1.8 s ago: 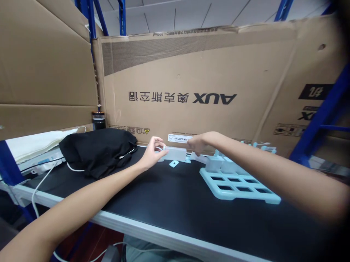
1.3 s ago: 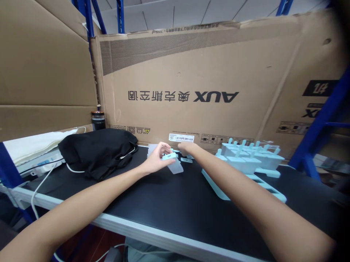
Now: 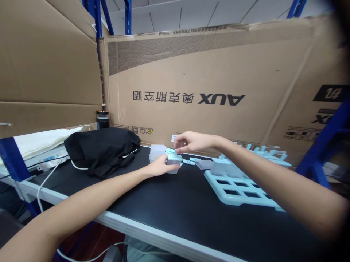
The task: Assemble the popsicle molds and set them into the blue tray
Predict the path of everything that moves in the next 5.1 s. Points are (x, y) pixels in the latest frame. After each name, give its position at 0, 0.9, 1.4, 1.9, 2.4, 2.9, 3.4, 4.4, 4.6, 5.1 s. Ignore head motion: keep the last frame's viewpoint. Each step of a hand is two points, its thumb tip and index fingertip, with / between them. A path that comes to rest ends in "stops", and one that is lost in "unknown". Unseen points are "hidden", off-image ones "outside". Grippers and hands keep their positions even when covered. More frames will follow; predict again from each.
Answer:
translucent popsicle mold: (173, 166) (239, 164) (266, 178) (264, 180) (264, 179) (264, 179) (262, 179) (272, 182) stops
blue slotted mold lid: (174, 156) (238, 151) (269, 166) (266, 171) (266, 170) (265, 170) (263, 171) (274, 174) stops
blue popsicle stick: (176, 150) (244, 144) (275, 161) (273, 166) (272, 165) (272, 166) (270, 166) (280, 169) stops
left hand: (181, 167)/(182, 163) (181, 171)/(181, 167) (198, 167)/(195, 154) (245, 168)/(228, 156) (242, 165)/(226, 161) (240, 165)/(228, 162) (239, 164)/(224, 160) (164, 162)/(162, 159) (168, 169)/(168, 162) (168, 159)/(170, 147)
right hand: (179, 153)/(177, 151) (233, 142)/(238, 141) (257, 152)/(267, 158) (275, 174)/(266, 171) (270, 171)/(260, 168) (271, 176)/(256, 168) (267, 178)/(256, 168) (184, 178)/(182, 170) (189, 176)/(187, 172) (197, 171)/(196, 165)

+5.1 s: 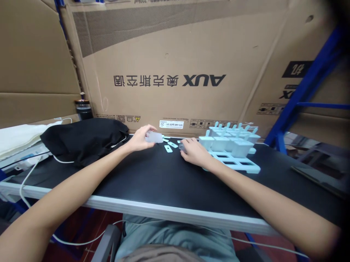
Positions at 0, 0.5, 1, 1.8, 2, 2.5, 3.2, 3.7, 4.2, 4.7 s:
translucent popsicle mold: (183, 147) (179, 153) (177, 139) (173, 136) (173, 137) (172, 141) (177, 151) (168, 144) (155, 136) (155, 141)
translucent popsicle mold: (155, 137) (156, 138) (156, 146) (144, 145) stops
blue slotted mold lid: (168, 148) (168, 148) (168, 148) (168, 148) (168, 150) (163, 149) (162, 142) (161, 137) (160, 128) (156, 137)
left hand: (155, 144)/(157, 132) (156, 133)/(154, 121) (158, 153)/(163, 139) (159, 151)/(163, 144) (168, 157)/(170, 152) (167, 154)/(164, 152) (171, 158)/(176, 143) (165, 145)/(160, 143) (159, 139)/(150, 136) (159, 146)/(156, 139)
right hand: (183, 151)/(182, 146) (179, 160)/(178, 152) (179, 143)/(176, 133) (174, 144)/(172, 138) (174, 146)/(170, 138) (173, 150)/(172, 140) (179, 161)/(167, 148) (176, 144)/(163, 138) (165, 143)/(164, 142) (171, 138)/(169, 136)

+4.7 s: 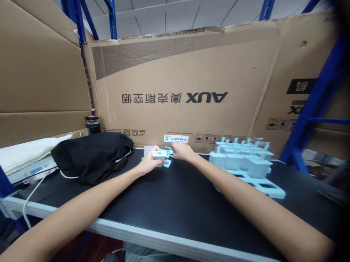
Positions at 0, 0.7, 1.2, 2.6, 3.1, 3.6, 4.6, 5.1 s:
translucent popsicle mold: (159, 159) (161, 167) (161, 167) (162, 166) (163, 167) (165, 169) (238, 166) (236, 169)
blue slotted mold lid: (160, 154) (164, 163) (163, 161) (164, 158) (164, 157) (163, 157) (237, 154) (236, 160)
blue popsicle stick: hidden hidden (166, 148) (173, 140) (161, 152) (185, 151) (239, 148) (240, 154)
left hand: (163, 163)/(160, 155) (166, 171)/(167, 165) (168, 169)/(167, 168) (170, 162)/(168, 155) (173, 171)/(169, 154) (173, 172)/(167, 158) (168, 170)/(172, 168) (167, 170)/(170, 168)
right hand: (175, 153)/(173, 150) (169, 151)/(166, 151) (169, 148)/(168, 148) (178, 146)/(175, 147) (161, 156)/(161, 154) (161, 168)/(160, 160) (248, 158)/(236, 151) (248, 161)/(240, 159)

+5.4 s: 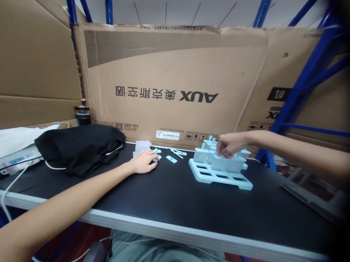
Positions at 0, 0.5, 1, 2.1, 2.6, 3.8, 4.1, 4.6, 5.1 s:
translucent popsicle mold: (137, 154) (142, 155) (147, 156) (156, 154) (154, 159) (145, 147) (145, 146) (145, 147) (151, 153)
blue slotted mold lid: (172, 159) (168, 159) (170, 160) (163, 152) (158, 159) hidden hidden (148, 145) (152, 146)
blue popsicle stick: hidden hidden hidden hidden hidden (155, 149) (156, 143) (158, 133) (151, 134)
left hand: (158, 164)/(160, 163) (154, 162)/(156, 154) (147, 161)/(152, 153) (159, 163)/(161, 146) (161, 168)/(163, 152) (146, 145)/(147, 144) (148, 147)/(150, 148) (148, 148)/(149, 146) (152, 152)/(149, 145)
right hand: (226, 158)/(222, 158) (170, 161)/(172, 159) (174, 164)/(171, 163) (164, 152)/(168, 151) (159, 156)/(161, 166) (163, 149)/(158, 148) (165, 152)/(160, 153) (161, 142)/(159, 141) (152, 141)/(151, 137)

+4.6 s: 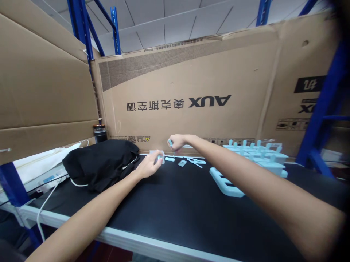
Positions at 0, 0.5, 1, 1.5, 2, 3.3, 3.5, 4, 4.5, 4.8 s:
translucent popsicle mold: (159, 159) (166, 164) (166, 165) (167, 165) (168, 165) (208, 144) (242, 167) (223, 168) stops
blue slotted mold lid: (162, 156) (166, 157) (166, 157) (166, 155) hidden (205, 132) (210, 140) (220, 158) stops
blue popsicle stick: (171, 143) (164, 145) (165, 150) (166, 150) hidden (206, 122) hidden hidden hidden hidden
left hand: (163, 159)/(163, 157) (167, 163)/(163, 155) (168, 163)/(162, 156) (168, 165)/(161, 157) (170, 168)/(163, 158) (162, 160)/(158, 155) (159, 164)/(154, 160) (160, 166)/(156, 161) (159, 164)/(156, 156) (159, 165)/(156, 155)
right hand: (175, 152)/(173, 151) (165, 151)/(164, 147) (167, 157)/(166, 154) (169, 171)/(169, 164) (159, 163)/(155, 149) (201, 146)/(200, 135) (234, 163)/(235, 152) (218, 164)/(224, 155) (221, 165)/(229, 155) (221, 164)/(230, 155)

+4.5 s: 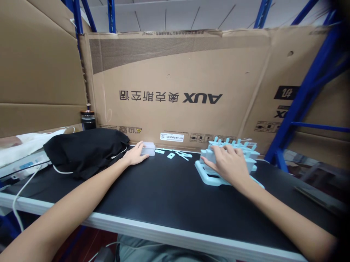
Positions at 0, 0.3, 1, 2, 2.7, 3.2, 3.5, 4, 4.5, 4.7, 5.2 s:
left hand: (149, 155)/(146, 147) (149, 156)/(146, 146) (149, 156)/(147, 144) (149, 155)/(146, 146) (149, 155)/(146, 149) (149, 156)/(146, 150) (149, 156)/(146, 150) (149, 156)/(147, 150) (150, 158)/(148, 151) (150, 157)/(148, 151) (153, 162)/(154, 156)
right hand: (205, 157)/(213, 149) (205, 156)/(214, 150) (204, 159)/(207, 149) (205, 159)/(207, 151) (205, 160)/(208, 151) (205, 161)/(208, 152) (205, 161)/(208, 151) (194, 154)/(197, 150) (187, 156)/(186, 156) (188, 157)/(187, 158) (181, 148)/(176, 145)

